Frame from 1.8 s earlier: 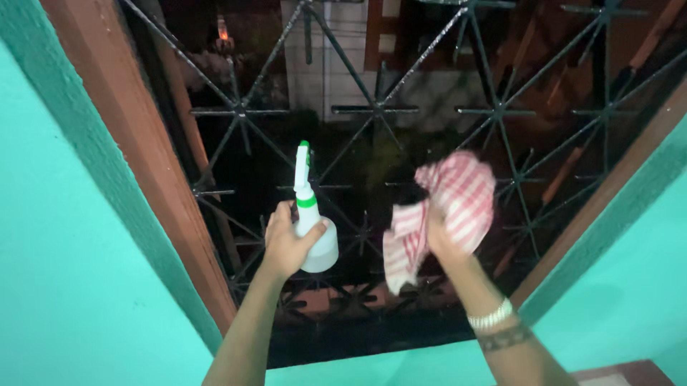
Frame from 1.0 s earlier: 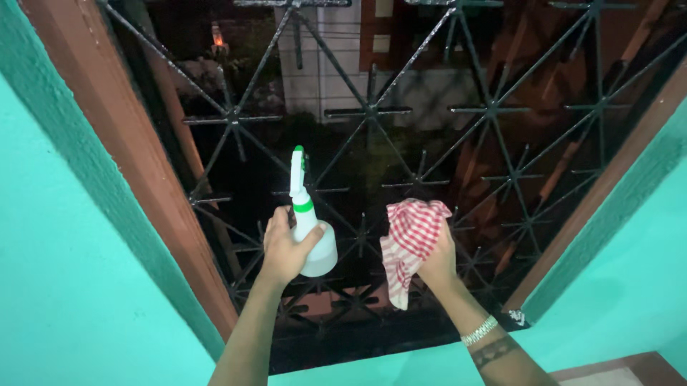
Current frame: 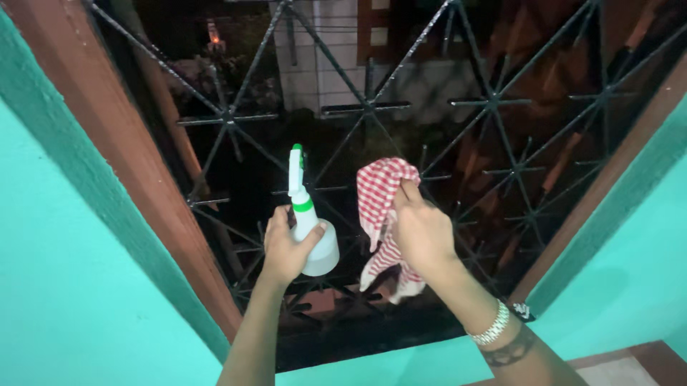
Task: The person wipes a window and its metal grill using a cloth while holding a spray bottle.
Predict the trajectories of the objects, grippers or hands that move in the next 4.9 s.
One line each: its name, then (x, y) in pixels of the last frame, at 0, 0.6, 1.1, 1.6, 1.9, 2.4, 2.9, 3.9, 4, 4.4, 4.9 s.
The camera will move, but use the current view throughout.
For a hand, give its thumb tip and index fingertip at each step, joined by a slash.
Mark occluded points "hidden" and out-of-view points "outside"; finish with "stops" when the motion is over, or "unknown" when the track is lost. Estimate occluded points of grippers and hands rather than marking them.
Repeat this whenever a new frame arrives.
red and white checked cloth: (386, 218) (390, 214) (436, 197) (441, 212) (443, 214) (454, 212) (449, 210) (441, 236) (448, 238) (451, 235) (448, 228)
right hand: (402, 222)/(400, 194) (414, 224)/(408, 200) (423, 189)/(430, 179) (429, 201)/(434, 188) (441, 197)/(442, 198) (448, 192)/(447, 199) (445, 194)/(443, 195) (462, 203)/(446, 195) (465, 205)/(446, 196) (468, 204)/(448, 198) (464, 199)/(453, 190)

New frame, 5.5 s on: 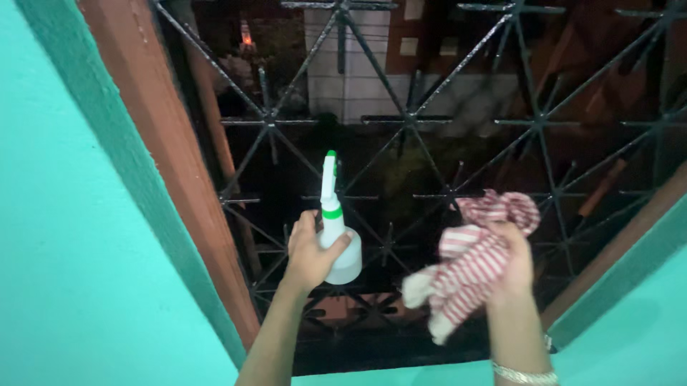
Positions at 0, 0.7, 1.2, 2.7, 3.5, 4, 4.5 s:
red and white checked cloth: (474, 255) (466, 244) (460, 251) (470, 258) (464, 253) (463, 261) (464, 188)
right hand: (499, 228)/(484, 218) (485, 214)/(477, 209) (485, 220)/(477, 212) (457, 249)/(462, 236) (456, 240)/(459, 236) (458, 268)/(461, 242) (431, 202)/(445, 178)

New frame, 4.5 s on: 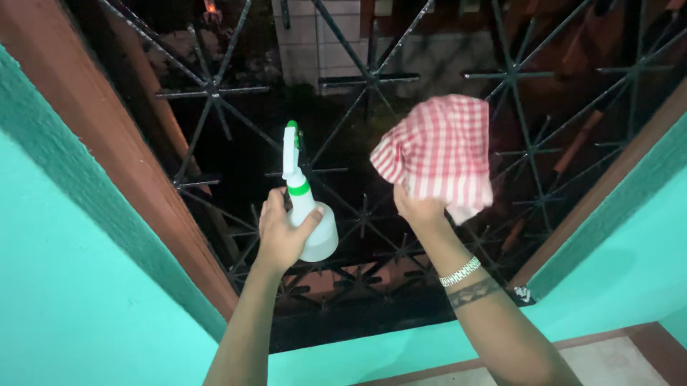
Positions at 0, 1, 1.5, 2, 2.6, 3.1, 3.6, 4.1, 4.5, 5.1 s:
red and white checked cloth: (438, 155) (396, 212) (402, 205) (400, 213) (379, 215) (400, 204) (380, 232) (369, 242) (375, 252) (372, 254)
right hand: (405, 173)/(417, 146) (381, 219)/(379, 214) (392, 215)/(389, 197) (390, 214)/(384, 205) (371, 220)/(370, 213) (399, 209)/(393, 201) (373, 229)/(373, 227) (369, 226)/(371, 222) (373, 230)/(372, 240) (368, 232)/(370, 230)

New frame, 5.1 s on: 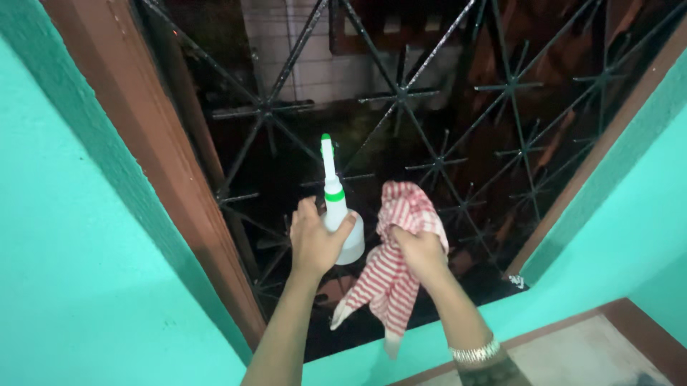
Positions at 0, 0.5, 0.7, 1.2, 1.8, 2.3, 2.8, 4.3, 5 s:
red and white checked cloth: (397, 252) (388, 246) (388, 250) (389, 243) (390, 246) (391, 251) (393, 241) (393, 228) (387, 233)
right hand: (392, 232)/(392, 230) (364, 246)/(372, 219) (367, 247)/(375, 224) (364, 240)/(370, 225) (366, 246)/(371, 226) (367, 250)/(371, 230) (372, 243)/(373, 222) (383, 219)/(382, 216) (374, 206)/(374, 209)

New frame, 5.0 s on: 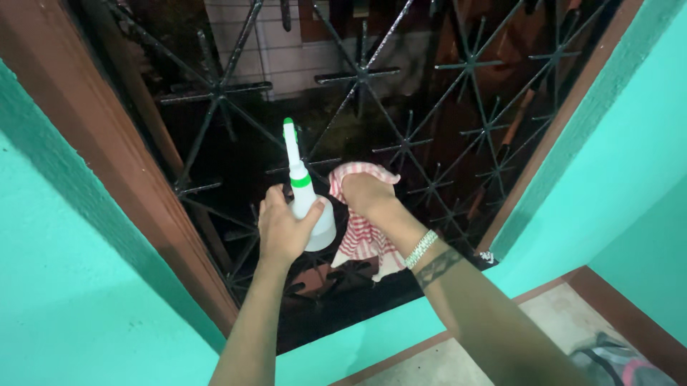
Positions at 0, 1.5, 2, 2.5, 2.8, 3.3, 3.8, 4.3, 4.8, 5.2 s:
white spray bottle with green collar: (306, 198) (298, 198) (301, 204) (324, 161) (312, 181) (307, 185) (302, 186) (299, 186) (301, 183) (297, 180)
red and white checked cloth: (363, 218) (368, 203) (420, 215) (465, 107) (433, 121) (407, 154) (413, 165) (389, 157) (395, 161) (420, 153)
left hand: (323, 202)/(286, 188) (316, 201)/(276, 188) (315, 197)/(294, 207) (341, 154)/(317, 162) (326, 170)/(302, 179) (322, 177)/(293, 188) (324, 183)/(287, 171) (319, 186)/(285, 178) (322, 183)/(286, 174) (317, 180)/(282, 171)
right hand: (349, 192)/(349, 195) (356, 190)/(360, 165) (441, 214)/(431, 196) (473, 90)/(486, 64) (416, 142)/(431, 110) (391, 147)/(394, 133) (414, 153)/(436, 135) (382, 158)/(386, 144) (396, 155)/(399, 142) (421, 140)/(433, 120)

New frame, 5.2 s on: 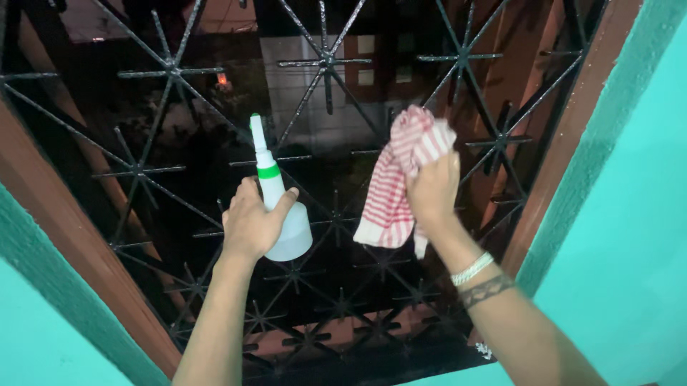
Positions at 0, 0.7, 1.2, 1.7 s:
white spray bottle with green collar: (275, 194) (274, 194) (282, 188) (293, 184)
red and white checked cloth: (403, 174) (389, 205) (402, 236) (394, 117)
left hand: (293, 193)/(263, 186) (292, 194)/(262, 185) (296, 189)/(263, 182) (307, 183)/(263, 167)
right hand: (404, 161)/(413, 139) (409, 200)/(405, 181) (396, 214)/(404, 201) (401, 84)/(409, 59)

